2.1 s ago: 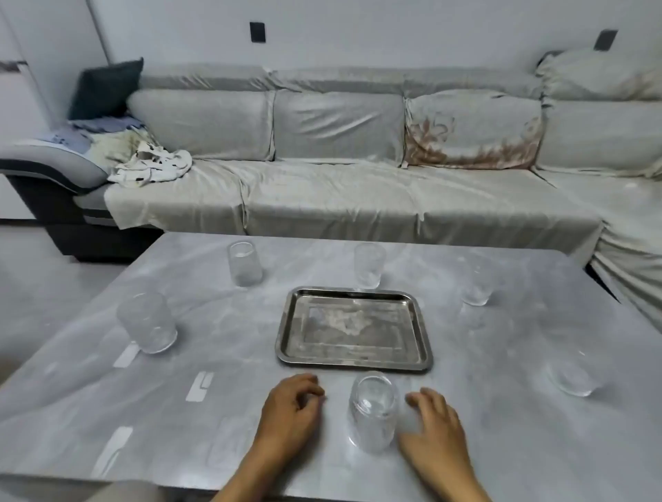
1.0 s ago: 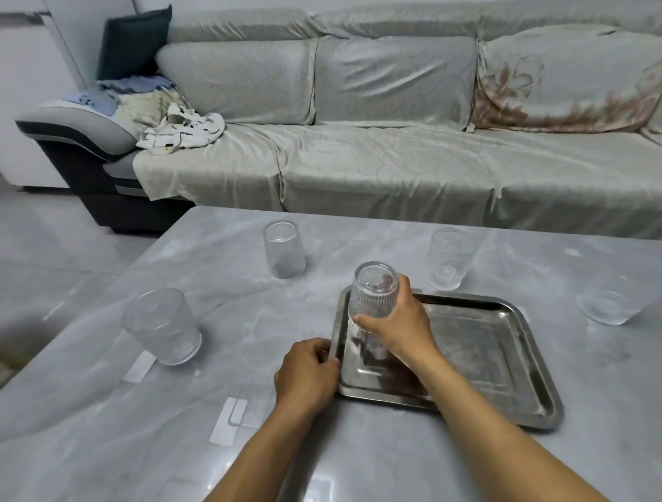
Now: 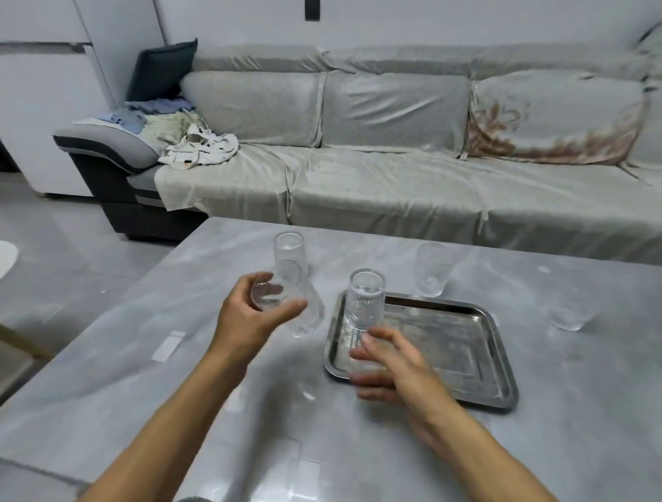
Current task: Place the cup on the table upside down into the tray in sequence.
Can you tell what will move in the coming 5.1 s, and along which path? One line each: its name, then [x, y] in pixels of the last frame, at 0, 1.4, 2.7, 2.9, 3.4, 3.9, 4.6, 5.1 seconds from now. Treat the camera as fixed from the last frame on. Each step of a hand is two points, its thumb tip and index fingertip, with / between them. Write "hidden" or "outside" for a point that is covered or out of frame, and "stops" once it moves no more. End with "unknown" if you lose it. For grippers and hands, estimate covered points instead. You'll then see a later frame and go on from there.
clear ribbed glass cup: [289, 302] [360, 335] [368, 340] stops
clear ribbed glass cup: [434, 270] [434, 270] [393, 275] [408, 279] [437, 284] [406, 305] [408, 294] [408, 294]
left hand: [308, 309]/[282, 281] [323, 339]/[332, 337] [428, 298]/[400, 263] [441, 310]/[408, 260] [365, 303]/[376, 288] [366, 306]/[369, 292] [458, 339]/[457, 292] [523, 378]/[522, 337]
right hand: [368, 335]/[358, 335] [347, 343]/[372, 301] [437, 275]/[449, 248] [438, 289]/[393, 295] [426, 276]/[445, 260] [390, 306]/[406, 280] [502, 347]/[535, 310] outside

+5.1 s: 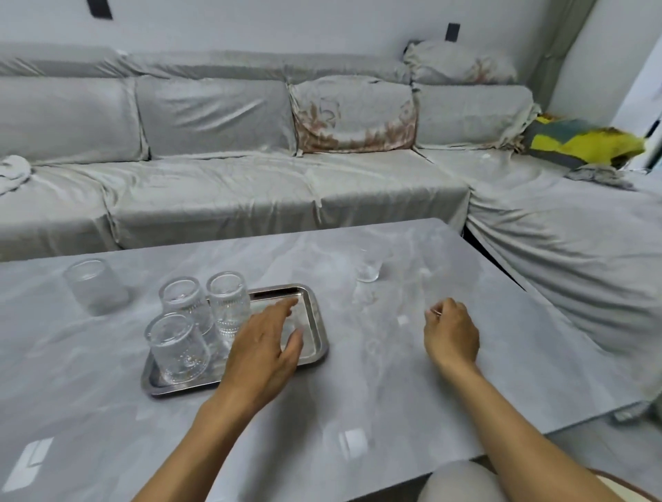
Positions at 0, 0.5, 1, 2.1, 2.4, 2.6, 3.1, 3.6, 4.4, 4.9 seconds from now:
clear ribbed glass cup: [178, 348] [178, 348] [178, 348] [171, 344] [168, 344] [159, 336] stops
clear ribbed glass cup: [440, 316] [235, 310] [234, 322] [233, 333] stops
clear ribbed glass cup: [369, 261] [369, 261] [369, 261] [369, 261] [369, 261] [369, 261] [365, 265] [220, 271] [282, 276] [269, 293]
left hand: [298, 331]/[296, 298] [247, 330]/[217, 296] [190, 318]/[185, 294] [181, 348]/[180, 318] [182, 345]/[176, 312] [179, 323]/[169, 294] [238, 326]/[219, 285] [215, 315]/[163, 261] [132, 316]/[137, 314] [140, 317]/[156, 325]
right hand: [431, 310]/[437, 312] [266, 297]/[266, 297] [210, 351]/[242, 302] [211, 361]/[243, 319] [212, 365]/[240, 314] [238, 353]/[251, 301] [364, 270]/[366, 254] [246, 264]/[244, 268] [261, 295]/[289, 269] [253, 314]/[277, 280]

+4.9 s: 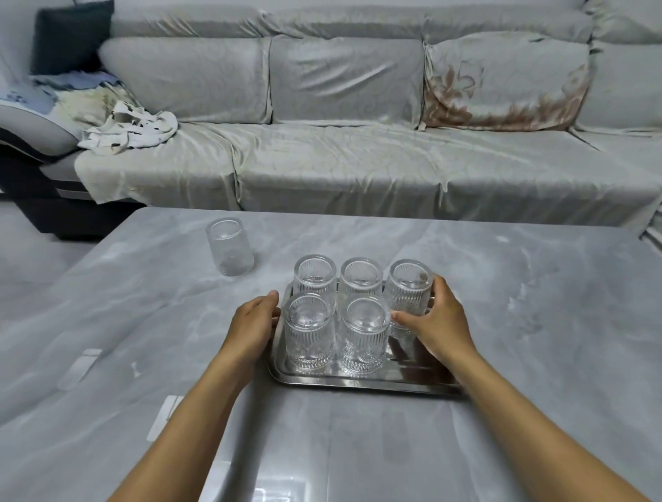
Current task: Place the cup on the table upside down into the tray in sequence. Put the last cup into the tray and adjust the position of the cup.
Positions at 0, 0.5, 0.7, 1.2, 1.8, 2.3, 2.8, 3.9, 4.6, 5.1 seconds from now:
clear ribbed glass cup: [230, 246] [230, 246] [230, 246] [230, 246] [229, 248] [375, 251] [446, 333] [419, 338] stops
left hand: [274, 292]/[287, 304] [285, 286]/[301, 290] [290, 286]/[311, 289] [256, 274]/[266, 274] [241, 237]/[224, 227] [414, 283]/[373, 221] [311, 336]/[292, 285] [318, 350]/[296, 296] [346, 349]/[333, 302] [284, 342]/[293, 324]
right hand: [388, 314]/[418, 279] [405, 327]/[437, 279] [410, 328]/[428, 287] [404, 297]/[410, 262] [351, 329]/[352, 298] [363, 323]/[412, 242] [423, 348]/[459, 314] [400, 357]/[442, 297] [381, 363]/[395, 315] [425, 362]/[441, 340]

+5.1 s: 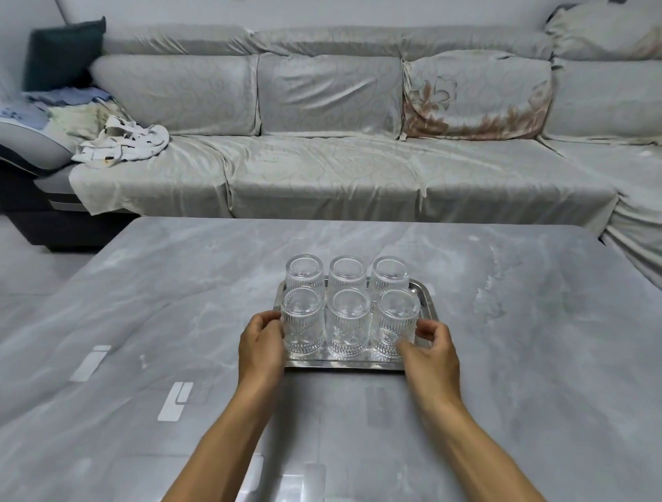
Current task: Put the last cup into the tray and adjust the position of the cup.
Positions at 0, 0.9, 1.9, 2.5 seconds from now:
left hand: [278, 328]/[287, 314] [274, 247]/[293, 266] [269, 276]/[287, 281] [274, 334]/[279, 334]
right hand: [401, 342]/[414, 323] [369, 228]/[369, 243] [427, 275]/[396, 280] [434, 340]/[433, 343]

